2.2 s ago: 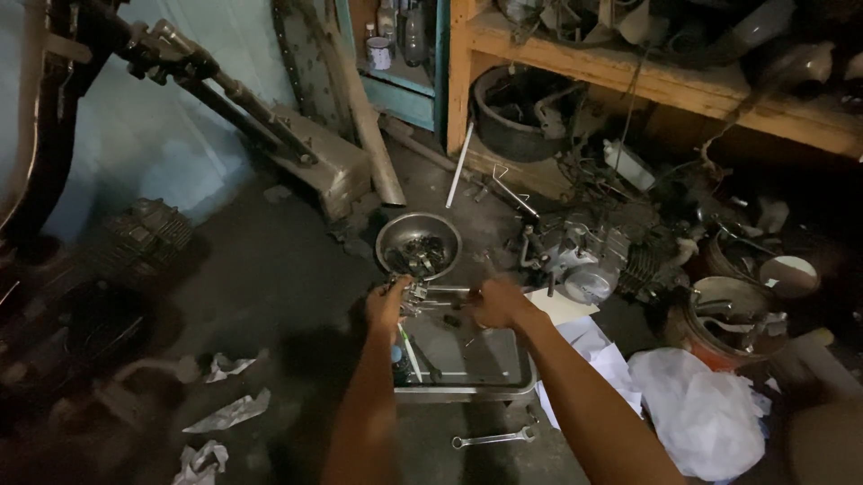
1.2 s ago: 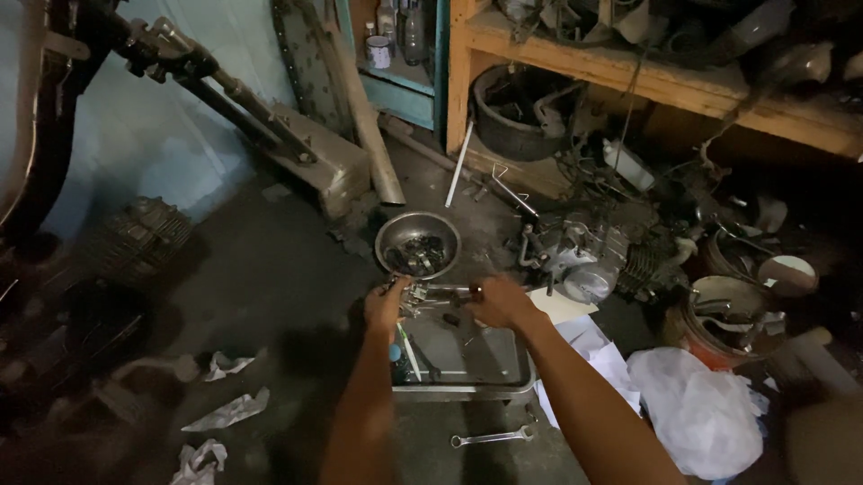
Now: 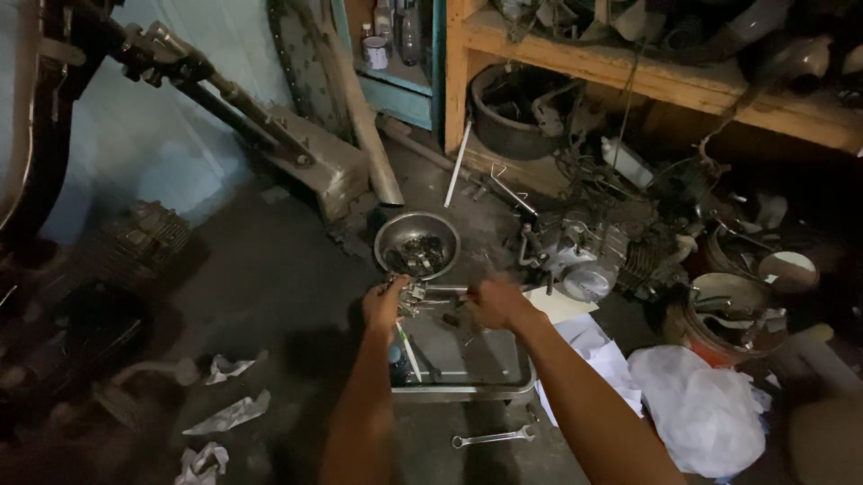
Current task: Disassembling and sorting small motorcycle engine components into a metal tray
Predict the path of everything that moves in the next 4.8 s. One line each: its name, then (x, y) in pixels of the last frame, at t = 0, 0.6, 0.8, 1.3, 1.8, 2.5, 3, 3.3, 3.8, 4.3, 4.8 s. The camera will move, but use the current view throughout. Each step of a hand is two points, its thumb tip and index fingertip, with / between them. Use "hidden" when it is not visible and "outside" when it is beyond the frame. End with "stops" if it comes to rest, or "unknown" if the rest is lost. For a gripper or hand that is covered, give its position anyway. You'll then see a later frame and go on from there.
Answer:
right hand: (466, 305)/(481, 312) (471, 306)/(475, 304) (475, 311)/(481, 305) (468, 316)/(473, 306) (469, 316)/(479, 309) (477, 306)/(486, 303) (468, 313)/(460, 279) (466, 312)/(475, 308) (464, 315)/(470, 298) (472, 322)/(463, 293) (467, 318)/(458, 294)

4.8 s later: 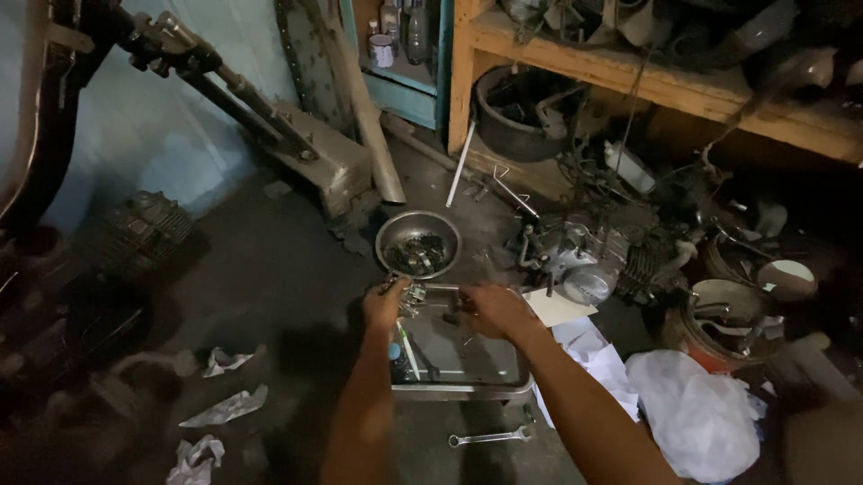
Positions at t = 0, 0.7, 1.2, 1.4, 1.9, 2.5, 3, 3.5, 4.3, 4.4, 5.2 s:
small metal carburetor: (410, 296) (412, 295) (416, 293) (415, 293) (411, 297) (421, 300) (423, 301) (427, 301) (461, 320) stops
screwdriver: (456, 309) (457, 308) (465, 319) (468, 321) (473, 329) (502, 339) (502, 350) hidden hidden hidden hidden
left hand: (410, 281)/(400, 289) (415, 281)/(400, 288) (428, 279)/(412, 287) (422, 283)/(400, 291) (422, 284)/(411, 293) (433, 294)/(418, 298) (445, 303)/(427, 299) (449, 314)/(423, 299) (444, 280)/(437, 290) (448, 290)/(441, 297) (458, 307)/(450, 311)
right hand: (468, 317)/(459, 292) (472, 305)/(468, 303) (477, 332)/(471, 313) (477, 334)/(471, 311) (488, 344)/(482, 319) (505, 354)/(513, 352) (500, 359)/(511, 359) (481, 324)/(475, 328) (476, 297)/(466, 309) (476, 300)/(467, 311) (476, 306)/(464, 313)

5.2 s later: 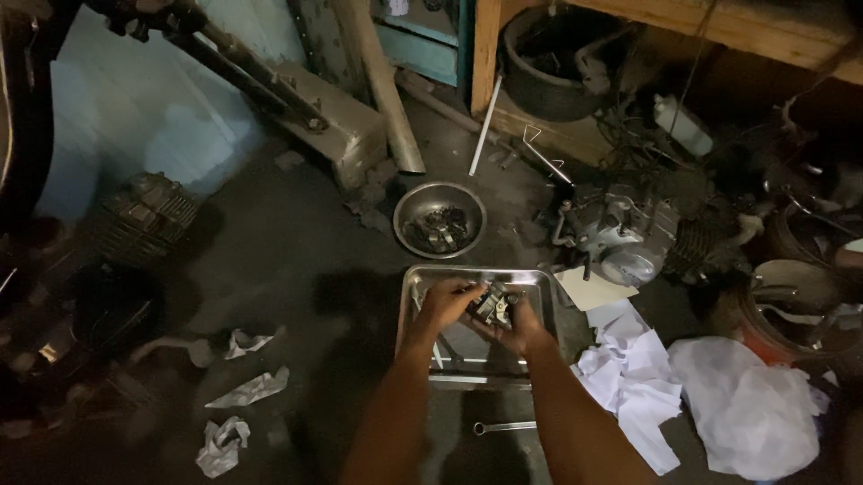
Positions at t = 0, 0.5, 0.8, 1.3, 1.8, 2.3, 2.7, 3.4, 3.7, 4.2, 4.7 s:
small metal carburetor: (492, 306) (490, 307) (488, 308) (490, 306) (487, 306) (487, 301) (483, 301) (479, 306) (480, 302) (466, 309) (473, 319)
left hand: (484, 290)/(475, 293) (484, 291)/(473, 295) (478, 291)/(471, 296) (477, 286)/(472, 293) (481, 279)/(472, 290) (501, 299)/(480, 289) (497, 312)/(475, 292) (489, 309)/(468, 294) (483, 299)/(462, 289) (477, 312)/(451, 306) (480, 309)/(461, 316)
right hand: (504, 286)/(490, 293) (503, 287)/(491, 295) (497, 289)/(488, 298) (504, 289)/(496, 301) (500, 272)/(485, 295) (512, 268)/(490, 292) (501, 265)/(485, 290) (490, 272)/(476, 296) (500, 270)/(481, 296) (499, 299)/(495, 314) (480, 318)/(485, 324)

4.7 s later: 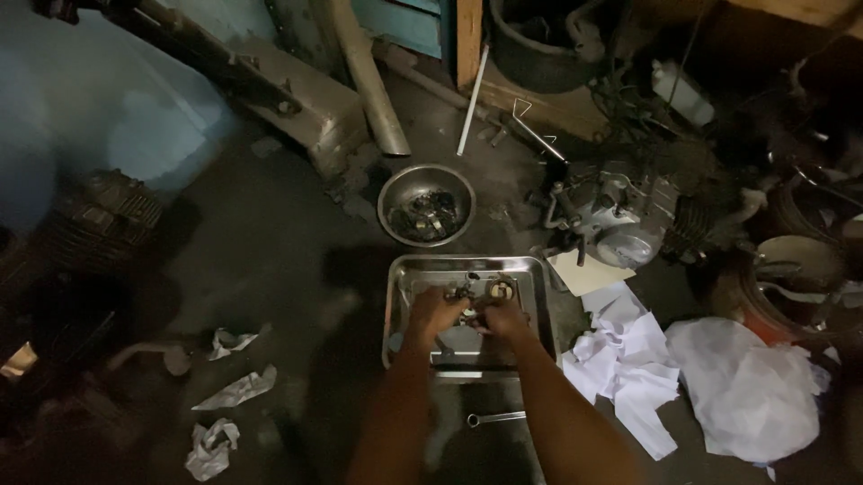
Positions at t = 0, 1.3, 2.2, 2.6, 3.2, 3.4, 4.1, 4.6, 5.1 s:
small metal carburetor: (464, 304) (438, 279) (424, 258) (412, 246) (408, 238) (407, 235) (393, 237) stops
screwdriver: hidden hidden (523, 307) (521, 303) (517, 270) (487, 258) (462, 258) stops
left hand: (471, 295)/(452, 302) (443, 284)/(431, 294) (405, 239)/(417, 244) (390, 234)/(412, 243) (386, 220)/(399, 225) (380, 212)/(396, 217) (365, 207)/(387, 216) (370, 207)/(389, 216) (370, 211)/(387, 221)
right hand: (472, 304)/(477, 308) (469, 270)/(473, 282) (523, 310)/(532, 311) (520, 309)/(527, 319) (515, 275)/(519, 277) (495, 275)/(502, 270) (474, 275)/(474, 261) stops

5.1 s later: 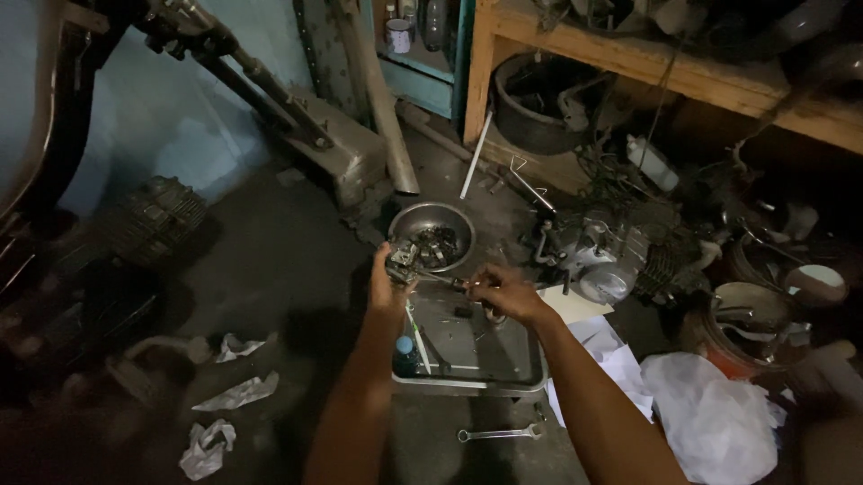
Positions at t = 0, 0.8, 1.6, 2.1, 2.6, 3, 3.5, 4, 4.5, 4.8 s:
small metal carburetor: (402, 263) (403, 264) (402, 263) (404, 268) (409, 272) stops
screwdriver: (460, 283) (460, 281) (459, 282) (459, 285) (468, 294) (474, 296) stops
left hand: (384, 239)/(395, 251) (383, 238)/(393, 251) (383, 238)/(397, 251) (396, 243)/(392, 258) (410, 252)/(397, 261) (409, 255)/(407, 267) (413, 254)/(407, 267) (413, 254)/(407, 267) (410, 249)/(402, 264) (412, 253)/(408, 270)
right hand: (472, 296)/(472, 286) (473, 290)/(477, 282) (473, 293)/(474, 283) (470, 290)/(474, 298) (471, 297)/(483, 301) (478, 308)/(478, 297) (480, 309)/(478, 299) (481, 302)/(485, 307) (485, 297)/(491, 310) (486, 315)/(484, 299)

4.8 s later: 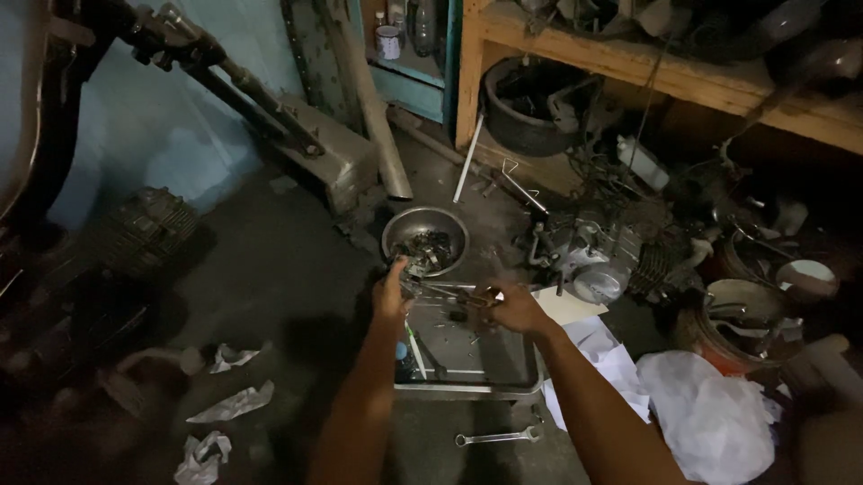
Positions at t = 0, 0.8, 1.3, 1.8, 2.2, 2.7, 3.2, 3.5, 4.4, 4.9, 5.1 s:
left hand: (407, 256)/(403, 273) (412, 305)/(403, 264) (403, 257)/(399, 273) (406, 256)/(400, 273) (405, 258)/(403, 274) (407, 276)/(402, 273) (415, 286)/(408, 271) (407, 262)/(400, 275) stops
right hand: (481, 316)/(479, 300) (469, 305)/(485, 315) (478, 309)/(480, 309) (472, 308)/(479, 311) (473, 312)/(479, 307) (479, 315)/(479, 302) (475, 306)/(484, 312) (471, 315)/(479, 299) (479, 308)/(484, 306) (471, 305)/(483, 320) (475, 312)/(483, 312)

